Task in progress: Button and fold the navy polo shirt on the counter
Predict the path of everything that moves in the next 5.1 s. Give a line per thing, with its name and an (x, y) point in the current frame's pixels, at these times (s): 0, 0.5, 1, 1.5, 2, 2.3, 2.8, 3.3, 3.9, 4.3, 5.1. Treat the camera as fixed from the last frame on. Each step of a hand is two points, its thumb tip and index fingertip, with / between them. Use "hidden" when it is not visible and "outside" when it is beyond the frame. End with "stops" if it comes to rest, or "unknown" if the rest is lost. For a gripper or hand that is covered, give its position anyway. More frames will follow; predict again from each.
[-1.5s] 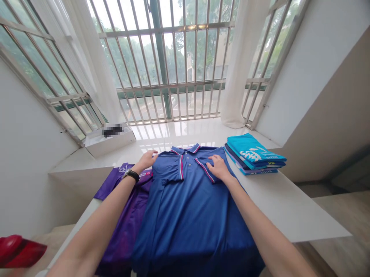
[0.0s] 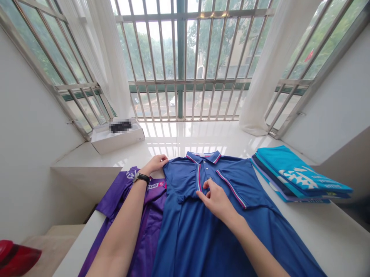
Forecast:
right hand: (198, 191)/(202, 190) (199, 196)/(193, 196) (199, 196)/(194, 194) (180, 209)/(173, 207) (170, 216)/(172, 214) (166, 224)/(164, 216) (166, 213)/(159, 208) (166, 205)/(161, 199) (172, 202)/(170, 201) (190, 175)/(192, 173) (194, 172)/(194, 169)

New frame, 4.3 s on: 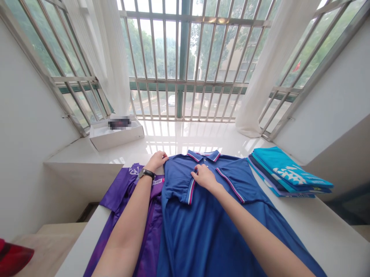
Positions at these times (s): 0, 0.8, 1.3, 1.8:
left hand: (168, 158)/(167, 160) (167, 158)/(166, 159) (177, 152)/(177, 149) (260, 208)/(259, 201)
right hand: (193, 172)/(194, 170) (196, 169)/(196, 167) (268, 232)/(262, 219) outside

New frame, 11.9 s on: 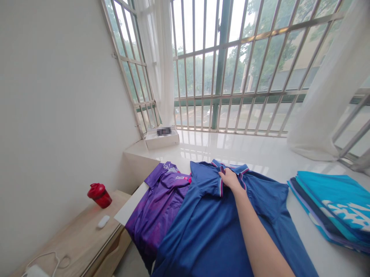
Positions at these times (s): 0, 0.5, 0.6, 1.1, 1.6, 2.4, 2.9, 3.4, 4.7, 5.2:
navy polo shirt: (223, 227) (223, 227) (222, 226) (224, 217) (224, 216) (225, 215) (227, 215) (227, 217) (222, 231) (222, 240)
right hand: (220, 172)/(222, 173) (220, 174)/(221, 174) (220, 174)/(221, 175) (221, 175)/(222, 177) (222, 174)/(223, 178) (239, 173)/(243, 174) (240, 176)/(241, 174) (255, 185)/(262, 180) (193, 201)/(198, 204) (175, 243)/(179, 233)

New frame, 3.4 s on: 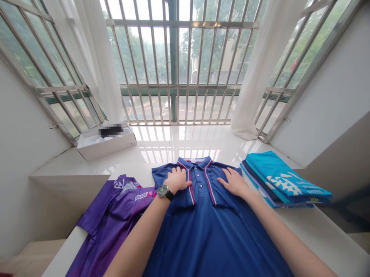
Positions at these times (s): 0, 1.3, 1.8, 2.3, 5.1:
navy polo shirt: (201, 220) (204, 257) (206, 270) outside outside
right hand: (220, 176)/(224, 169) (163, 234)/(170, 230) outside outside outside

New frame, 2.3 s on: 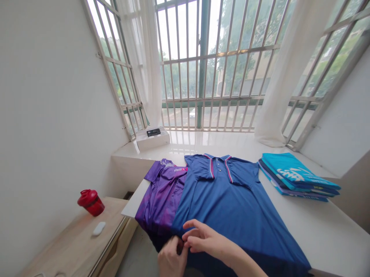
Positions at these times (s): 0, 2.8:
left hand: (182, 239)/(182, 249) (177, 237)/(175, 235)
right hand: (187, 240)/(183, 229) outside

